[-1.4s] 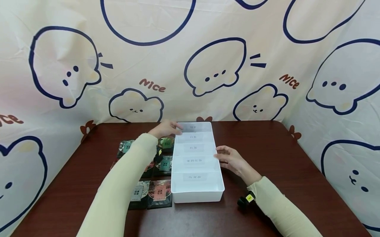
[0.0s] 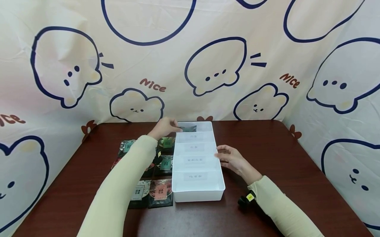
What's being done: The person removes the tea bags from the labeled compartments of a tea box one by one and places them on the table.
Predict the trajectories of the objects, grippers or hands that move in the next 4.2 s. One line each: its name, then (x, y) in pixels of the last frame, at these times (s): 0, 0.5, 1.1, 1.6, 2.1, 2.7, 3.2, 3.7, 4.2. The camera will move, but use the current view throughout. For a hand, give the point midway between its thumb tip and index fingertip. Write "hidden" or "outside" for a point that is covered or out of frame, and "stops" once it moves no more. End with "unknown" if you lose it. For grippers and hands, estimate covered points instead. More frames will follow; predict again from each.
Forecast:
dark tea bag packet with green label: (188, 129) (178, 120) (144, 136) (123, 165) (109, 184) (109, 191) (112, 193) (113, 193) hidden
left hand: (176, 130) (165, 118) (132, 129) (113, 155) (103, 174) (104, 181) (105, 184) (106, 184) unknown

